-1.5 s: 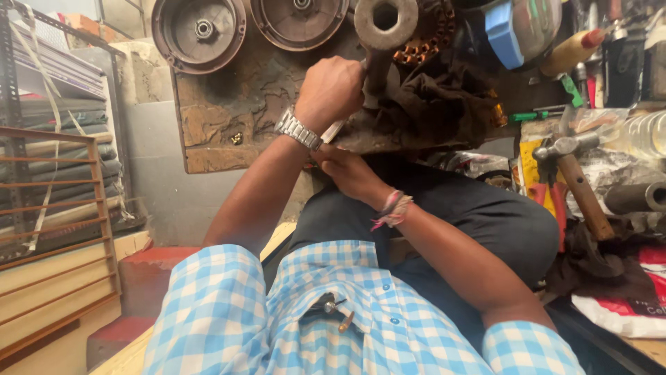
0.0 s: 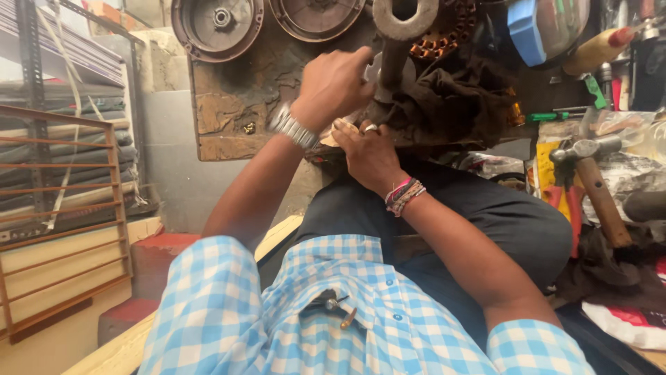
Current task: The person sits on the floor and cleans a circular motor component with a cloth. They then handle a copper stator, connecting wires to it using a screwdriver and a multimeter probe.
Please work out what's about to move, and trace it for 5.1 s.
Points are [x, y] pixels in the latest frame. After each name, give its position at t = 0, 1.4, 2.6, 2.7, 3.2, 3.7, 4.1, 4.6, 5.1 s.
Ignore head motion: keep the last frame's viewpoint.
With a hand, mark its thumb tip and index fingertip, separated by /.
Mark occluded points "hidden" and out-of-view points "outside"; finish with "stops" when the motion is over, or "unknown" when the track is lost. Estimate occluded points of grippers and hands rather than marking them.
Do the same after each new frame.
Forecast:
gold metal ring: [338, 123] [350, 119] [350, 116] [343, 124] [343, 116] [341, 112] [340, 115] [347, 128] [368, 114]
red sandpaper piece: [333, 135] [353, 125] [344, 133] [341, 138] [371, 128] outside [628, 88] stops
dark brown cloth: [453, 99] [453, 99] [453, 99] [453, 99] [453, 99] [453, 99] [453, 99] [420, 86] [382, 116]
left hand: [367, 80]/[366, 63] [365, 77]/[362, 80] [369, 78]/[363, 81] [364, 77]/[360, 82] [359, 76]/[354, 79] [361, 78]/[352, 75] [363, 78]/[350, 78] [351, 108]/[349, 93] [362, 118]/[346, 77]
right hand: [353, 147]/[335, 131] [375, 132]/[358, 109] [356, 149]/[347, 126] [355, 147]/[337, 130] [383, 143]/[366, 127] outside [517, 74]/[537, 58] [435, 94]/[444, 71] [369, 114]/[386, 84]

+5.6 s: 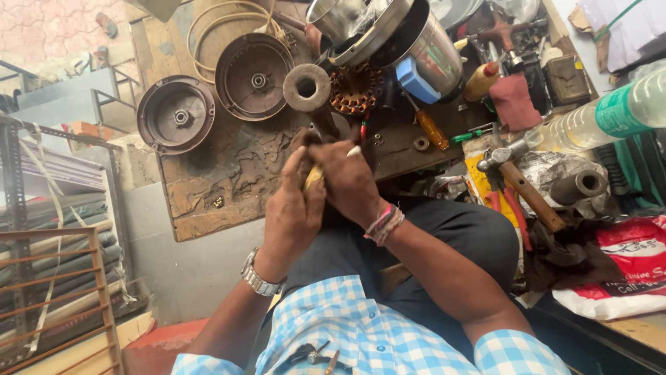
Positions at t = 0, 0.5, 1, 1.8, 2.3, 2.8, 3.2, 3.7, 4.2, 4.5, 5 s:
gold metal ring: [313, 175] [327, 153] [310, 174] [268, 155] [258, 164] [264, 167] stops
dark brown cloth: [309, 144] [310, 181] [302, 139] [330, 208] [346, 174] [295, 197] [326, 186] [309, 165] [510, 119] [522, 129] [522, 129]
steel jar with blue handle: [427, 54] [427, 54] [427, 54] [427, 54] [427, 54] [427, 54] [427, 54] [427, 54] [427, 54] [424, 48] [418, 41]
steel pot with wide rim: [356, 25] [356, 25] [356, 25] [356, 25] [356, 25] [356, 25] [356, 25] [356, 25] [356, 25] [356, 25] [371, 5]
left hand: [314, 182]/[294, 147] [314, 185]/[281, 170] [280, 166]/[272, 142] [252, 146]/[226, 135] [294, 189]/[281, 173] [270, 167]/[293, 166] [282, 177]/[347, 168] [275, 178]/[320, 160] [310, 170]/[313, 166] [322, 46]/outside [370, 35]/[355, 20]
right hand: [317, 176]/[312, 148] [321, 169]/[318, 156] [327, 153]/[323, 124] [333, 205]/[329, 182] [345, 179]/[346, 154] [308, 234]/[296, 195] [321, 166]/[327, 164] [302, 181]/[309, 155] [472, 126]/[498, 93] [397, 98]/[434, 62] [405, 80]/[425, 66]

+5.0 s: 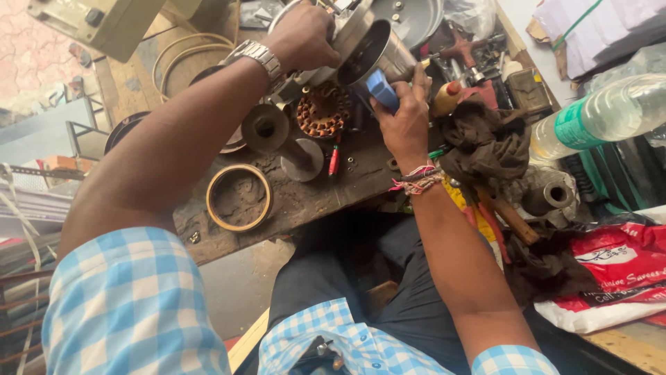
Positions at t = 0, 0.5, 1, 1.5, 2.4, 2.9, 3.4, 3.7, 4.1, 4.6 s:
steel jar with blue handle: [382, 65] [409, 44] [436, 73] [434, 101] [411, 95] stops
steel pot with wide rim: [328, 36] [391, 35] [461, 34] [464, 60] [436, 75] stops
flanged metal pipe stand: [286, 148] [286, 148] [286, 148] [286, 148] [247, 156] [111, 188] [127, 189] stops
small red screwdriver: [334, 159] [334, 159] [334, 159] [334, 159] [334, 159] [334, 159] [334, 159] [344, 155] [366, 145] [385, 138]
right hand: [373, 102]/[391, 88] [407, 77]/[428, 60] [410, 96]/[426, 91] [420, 114]/[435, 104] [342, 174]/[348, 160] [336, 176]/[340, 162] [358, 165]/[366, 151] [334, 169]/[357, 152] [368, 161]/[374, 144] [386, 153]/[396, 141]

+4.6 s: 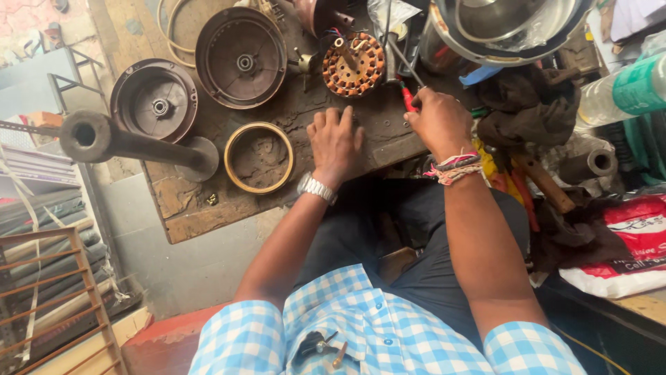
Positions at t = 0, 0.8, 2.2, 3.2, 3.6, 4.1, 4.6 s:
copper-wound stator: [353, 65] [353, 65] [311, 130] [360, 123] [359, 131] stops
left hand: [359, 131]/[350, 111] [371, 129]/[367, 118] [308, 108]/[285, 68] [354, 124]/[360, 109] [358, 156]/[364, 137] [371, 175]/[374, 161] [355, 164]/[358, 158]
right hand: [408, 115]/[419, 102] [439, 107]/[450, 95] [358, 110]/[370, 101] [411, 121]/[403, 107] [436, 151]/[438, 133] [407, 161]/[406, 143] [386, 155]/[382, 144]

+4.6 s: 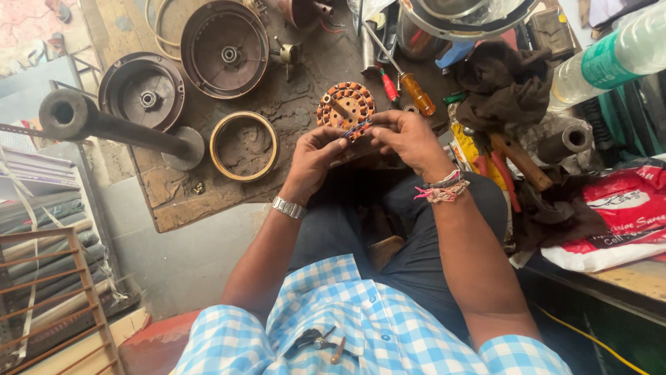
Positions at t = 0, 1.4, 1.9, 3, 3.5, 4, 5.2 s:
left hand: [343, 142]/[347, 137] [353, 142]/[358, 141] [345, 138]/[353, 134] [350, 145]/[355, 143] [353, 149]/[357, 146] [358, 163]/[357, 159] [360, 164]/[364, 160]
right hand: [374, 133]/[370, 123] [372, 121]/[375, 116] [367, 144]/[364, 137] [359, 132]/[359, 131] [361, 122]/[362, 124] [375, 111]/[385, 111] [393, 142]/[395, 126]

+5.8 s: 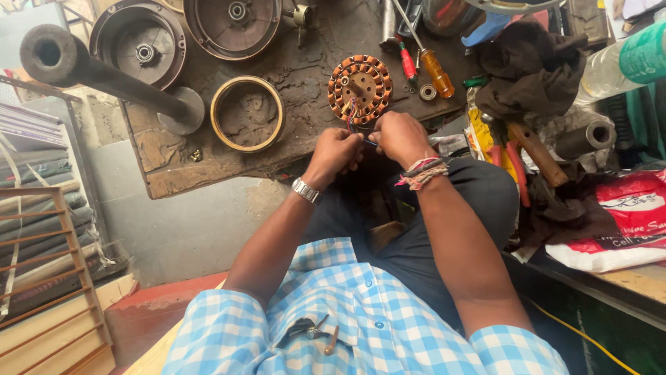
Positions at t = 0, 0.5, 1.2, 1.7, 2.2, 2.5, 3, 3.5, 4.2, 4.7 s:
taped test probe leads: hidden hidden hidden hidden hidden hidden hidden [510, 317] [322, 206] [366, 203]
left hand: [360, 135]/[360, 148] [347, 139]/[334, 133] [317, 144]/[318, 129] [334, 172]/[331, 168] [352, 204]/[348, 199] [366, 216]/[363, 211] [408, 270]/[403, 265] [486, 298]/[517, 331] [270, 162]/[296, 132] [365, 186]/[377, 176]
right hand: [371, 137]/[379, 137] [384, 139]/[399, 126] [435, 110]/[442, 95] [526, 282]/[522, 283] [460, 319]/[458, 324] [464, 326]/[462, 331] [488, 334]/[486, 339] outside/[505, 362] [429, 341]/[435, 317] [478, 330]/[481, 304]

